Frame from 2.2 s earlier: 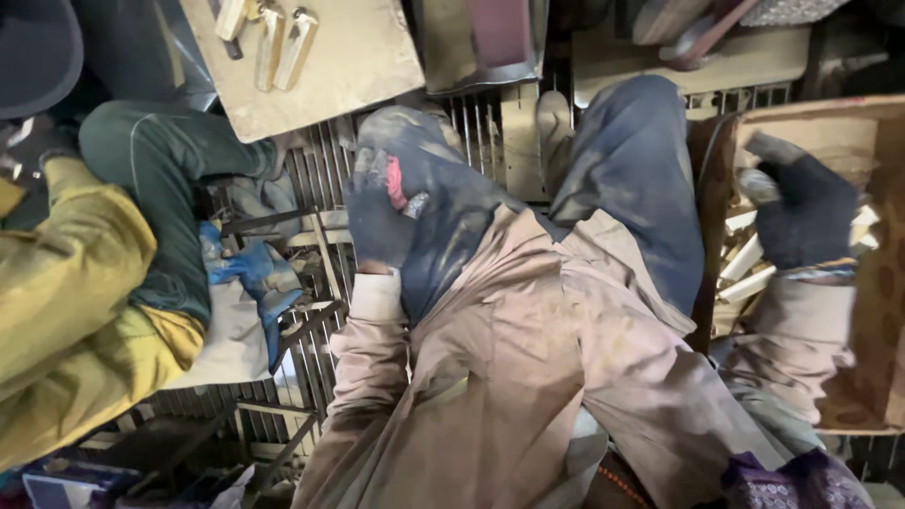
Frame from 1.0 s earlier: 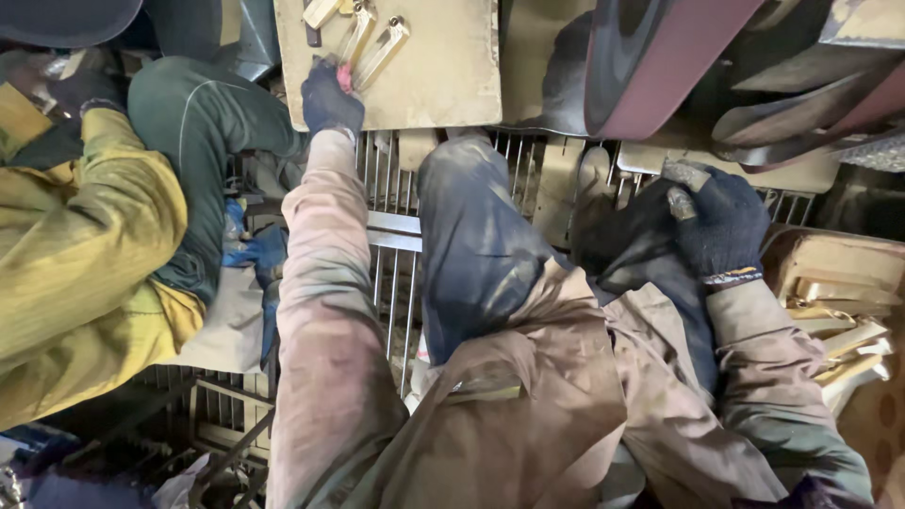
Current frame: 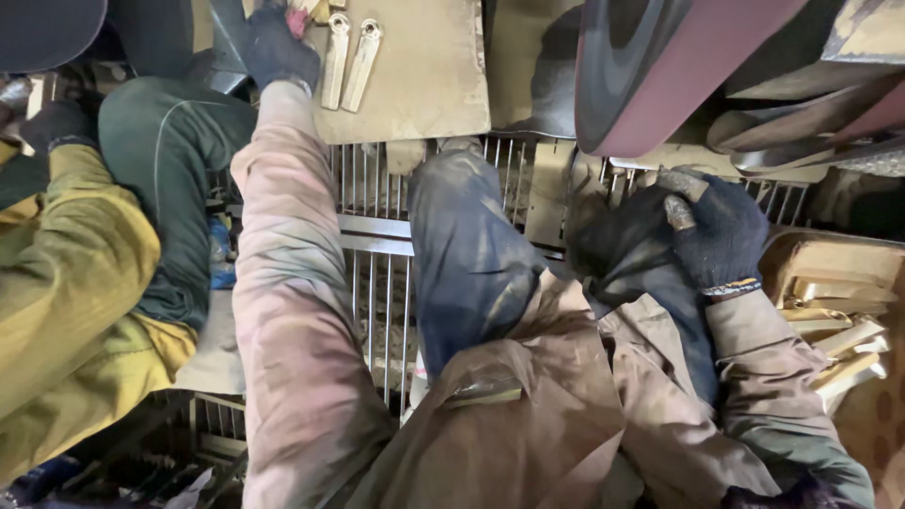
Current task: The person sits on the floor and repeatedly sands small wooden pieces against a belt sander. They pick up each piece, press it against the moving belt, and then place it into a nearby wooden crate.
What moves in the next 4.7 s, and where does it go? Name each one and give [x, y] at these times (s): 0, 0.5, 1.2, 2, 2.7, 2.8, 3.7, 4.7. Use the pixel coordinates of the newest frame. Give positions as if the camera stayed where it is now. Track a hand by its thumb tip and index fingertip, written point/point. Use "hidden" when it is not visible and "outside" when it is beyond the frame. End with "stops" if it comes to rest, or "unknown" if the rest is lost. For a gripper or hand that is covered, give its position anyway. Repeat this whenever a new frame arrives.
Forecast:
flat brass lever handle: [301, 9] [304, 17] [475, 216] [659, 299] [625, 237] [619, 212] [582, 134] [597, 133]
left hand: [291, 23]/[289, 17] [305, 59]/[305, 50] [430, 250]/[441, 240] [557, 286]/[571, 251] [553, 243]/[565, 231] [549, 211]/[560, 204] [526, 138]/[529, 125] [543, 125]/[549, 118]
right hand: [669, 201]/[667, 182] [676, 199]/[672, 182] [663, 255]/[665, 224] [702, 391]/[699, 362] [666, 266]/[668, 242] [657, 236]/[659, 220] [629, 141]/[625, 145] [648, 138]/[641, 142]

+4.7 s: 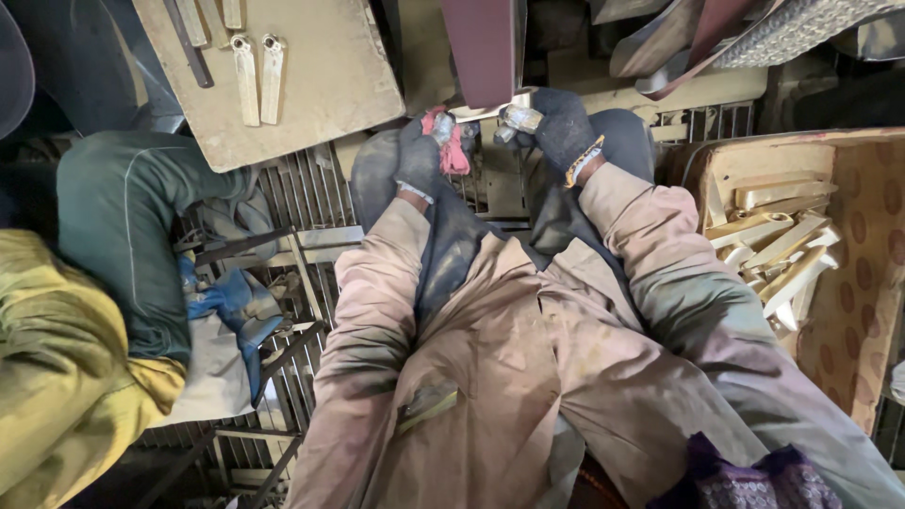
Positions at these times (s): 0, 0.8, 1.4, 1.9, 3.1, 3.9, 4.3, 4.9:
flat brass lever handle: [481, 113] [506, 122] [469, 137] [469, 121] [474, 113] [480, 110] [488, 111] [493, 108]
left hand: [440, 115]/[445, 107] [457, 135]/[458, 118] [408, 149]/[419, 136] [411, 123]/[422, 114] [420, 114]/[431, 106] [439, 116]/[439, 100] [443, 116]/[442, 101] [443, 112]/[446, 97]
right hand: [509, 111]/[508, 116] [532, 138]/[527, 137] [504, 153]/[501, 140] [489, 132]/[487, 128] [497, 120]/[495, 121] [503, 111]/[500, 112] [508, 114]/[505, 114] [514, 110]/[509, 109]

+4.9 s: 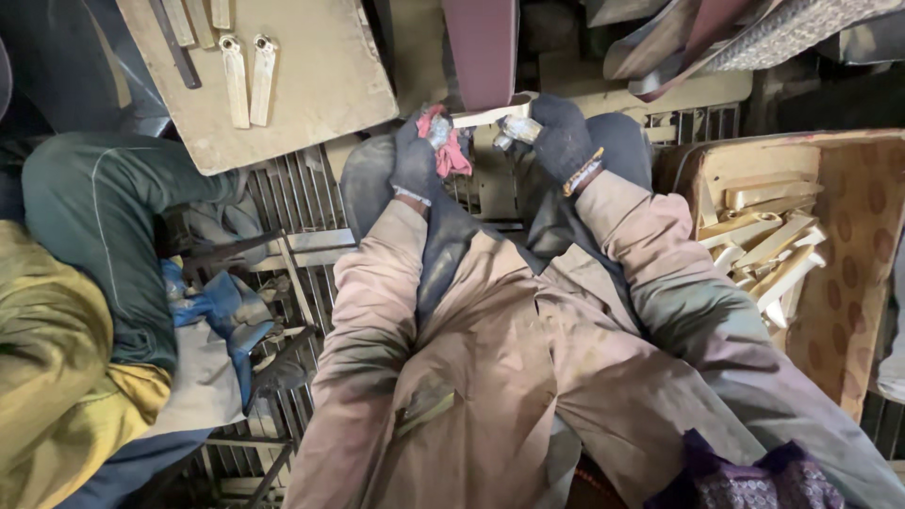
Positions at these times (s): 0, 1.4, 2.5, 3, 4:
flat brass lever handle: [488, 116] [510, 135] [503, 107] [505, 106] [490, 109]
left hand: [438, 120]/[440, 105] [460, 160]/[462, 135] [467, 114]/[467, 94] [460, 118]/[461, 101] [444, 119]/[447, 107]
right hand: [510, 118]/[505, 117] [537, 154]/[536, 131] [537, 103]/[530, 106] [533, 100]/[526, 98] [518, 112]/[512, 104]

